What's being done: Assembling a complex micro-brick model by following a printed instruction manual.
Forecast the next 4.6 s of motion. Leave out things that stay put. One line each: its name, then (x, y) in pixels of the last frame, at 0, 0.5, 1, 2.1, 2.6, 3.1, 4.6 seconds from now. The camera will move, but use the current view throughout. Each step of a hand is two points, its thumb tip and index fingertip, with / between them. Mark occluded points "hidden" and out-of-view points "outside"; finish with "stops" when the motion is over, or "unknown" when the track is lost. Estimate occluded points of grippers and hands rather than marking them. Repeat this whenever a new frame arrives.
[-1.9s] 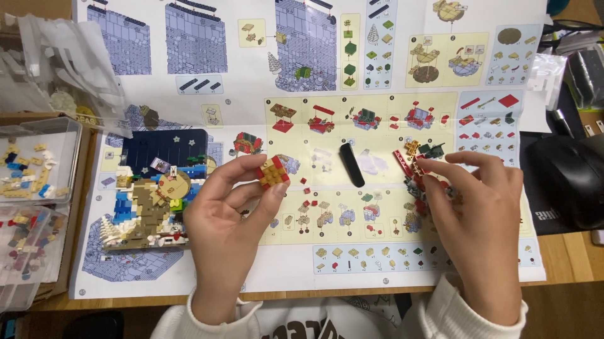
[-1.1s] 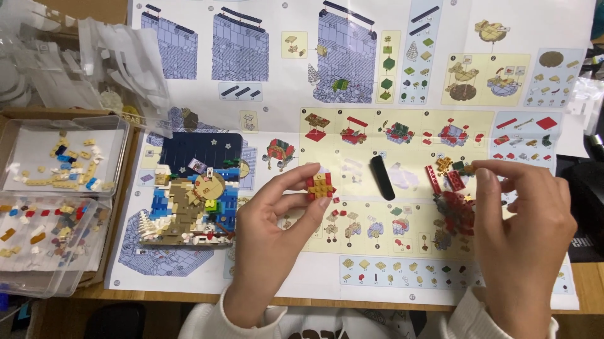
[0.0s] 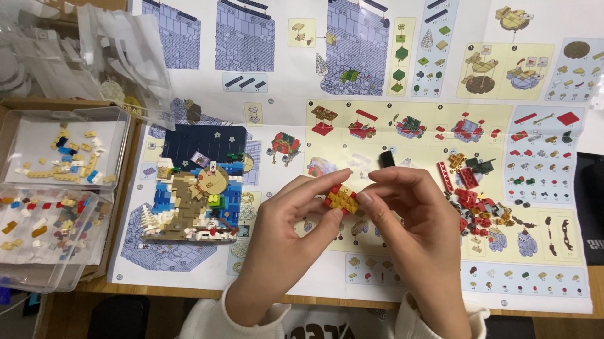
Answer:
red and gold brick assembly: (341, 198) (336, 200) (331, 195) (350, 193) (349, 196) (337, 193) (332, 189)
left hand: (339, 211)/(350, 171) (341, 207)/(343, 190) (334, 201)/(332, 181) (336, 193)/(340, 174) (350, 205)/(355, 185) (341, 204)/(344, 171) (327, 192)/(331, 170)
right hand: (363, 197)/(374, 179) (356, 203)/(365, 185) (344, 210)/(340, 203) (356, 200)/(349, 198) (361, 212)/(352, 197) (483, 193)/(481, 183) (364, 221)/(362, 213)

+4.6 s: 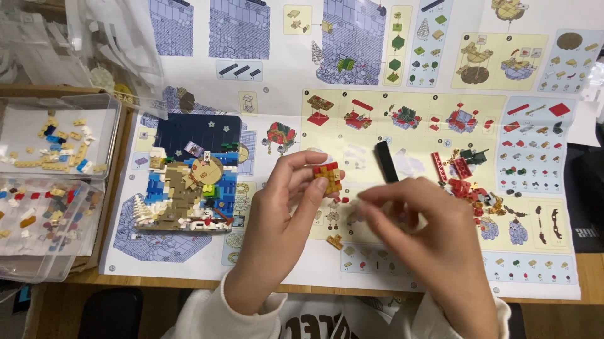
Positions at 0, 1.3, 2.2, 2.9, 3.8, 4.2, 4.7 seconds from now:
red and gold brick assembly: (328, 179) (339, 194) (324, 192) (335, 176) (325, 171) (333, 175) (335, 176)
small gold plate: (334, 242) (345, 192) hidden hidden hidden hidden hidden
left hand: (323, 183)/(327, 160) (337, 199)/(339, 169) (331, 197)/(318, 165) (327, 181)/(330, 172) (318, 176)/(322, 171) (329, 183)/(333, 178) (331, 184)/(336, 180)
right hand: (360, 212)/(358, 203) (354, 194)/(344, 188) (356, 193)/(342, 179) (360, 185)/(349, 179) (354, 185)/(353, 180) (349, 183)/(352, 180) (352, 184)/(344, 177)

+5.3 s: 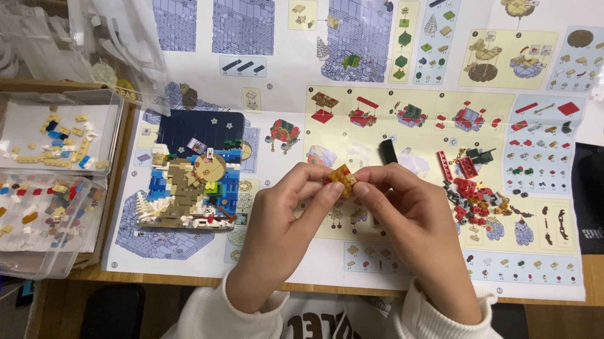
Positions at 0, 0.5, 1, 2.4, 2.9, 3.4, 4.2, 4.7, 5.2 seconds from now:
red and gold brick assembly: (343, 179) (304, 160) (327, 171) (350, 185) (347, 166) (357, 151) (350, 175) (351, 178) (360, 174)
tiny red plate: (340, 198) (340, 198) (356, 185) hidden hidden hidden hidden hidden hidden
left hand: (338, 189)/(341, 182) (302, 166)/(306, 157) (328, 178)/(330, 163) (353, 201)/(345, 195) (351, 180)/(343, 180) (357, 168)/(354, 165) (345, 173)/(344, 183) (345, 178)/(345, 190) (357, 188)/(355, 198)
right hand: (358, 187)/(350, 185) (355, 189)/(346, 177) (359, 186)/(357, 181) (364, 185)/(357, 180) (360, 171)/(352, 158) (369, 150)/(363, 152) (351, 187)/(346, 190) (353, 188)/(352, 192) (367, 186)/(362, 183)

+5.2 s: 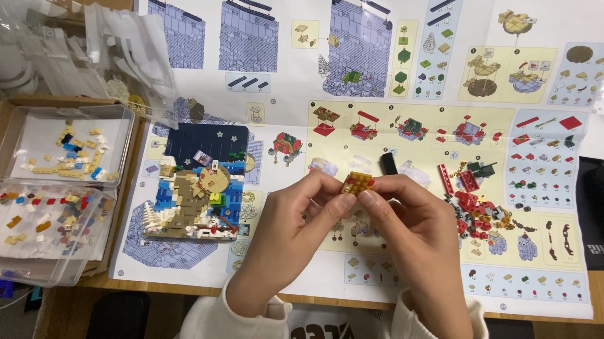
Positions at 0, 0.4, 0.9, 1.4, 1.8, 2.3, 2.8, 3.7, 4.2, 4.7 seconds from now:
red and gold brick assembly: (357, 184) (348, 186) (341, 184) (348, 187) (353, 189) (338, 185) (347, 186) (347, 183) (347, 182) (348, 188)
left hand: (352, 197)/(351, 207) (347, 192)/(345, 197) (336, 183)/(340, 190) (340, 188)/(344, 203) (343, 191)/(344, 207) (332, 184)/(337, 180) (327, 182)/(336, 154) (325, 183)/(330, 156) (327, 183)/(328, 157) (331, 190)/(334, 162)
right hand: (364, 195)/(359, 192) (355, 198)/(351, 205) (350, 202)/(348, 201) (362, 193)/(351, 196) (355, 201)/(360, 200) (333, 211)/(348, 200) (355, 196)/(356, 171) (364, 191)/(366, 167) (367, 191)/(368, 165) (359, 195)/(358, 186)

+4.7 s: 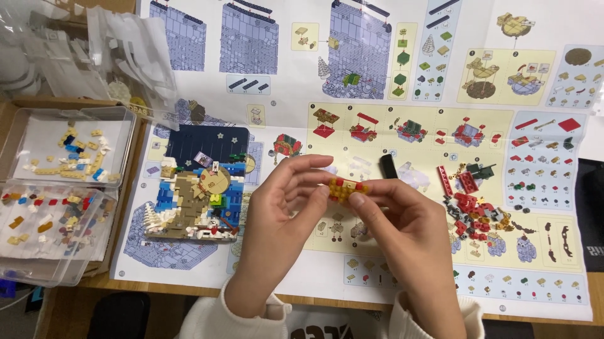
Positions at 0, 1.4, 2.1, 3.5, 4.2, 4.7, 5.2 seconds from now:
red and gold brick assembly: (346, 189) (330, 199) (313, 187) (307, 178) (314, 182) (314, 182) (320, 187)
left hand: (329, 190)/(332, 163) (335, 216)/(329, 187) (314, 202)/(311, 173) (309, 191)/(301, 158) (314, 196)/(308, 164) (314, 195)/(311, 166) (319, 201)/(317, 172)
right hand: (357, 196)/(356, 187) (450, 182)/(454, 177) (382, 201)/(376, 183) (359, 193)/(358, 154) (366, 195)/(361, 157) (365, 211)/(362, 192) (491, 236)/(496, 224)

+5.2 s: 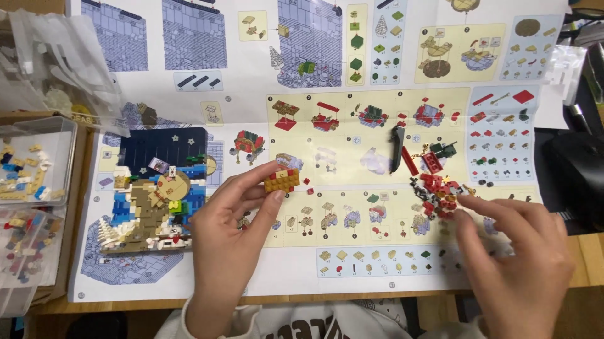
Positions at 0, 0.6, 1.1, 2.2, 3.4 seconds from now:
red and gold brick assembly: (281, 181) (287, 186) (294, 190) (296, 188) (306, 200)
small red brick: hidden (447, 214) (341, 201) (316, 194) (315, 194)
left hand: (281, 196)/(277, 165) (288, 202)/(284, 171) (296, 207)/(291, 178) (293, 209)/(289, 175) (288, 210)/(297, 176)
right hand: (457, 213)/(461, 200) (451, 223)/(455, 218) (344, 208)/(351, 199) (319, 203)/(324, 190) (310, 216)/(308, 207)

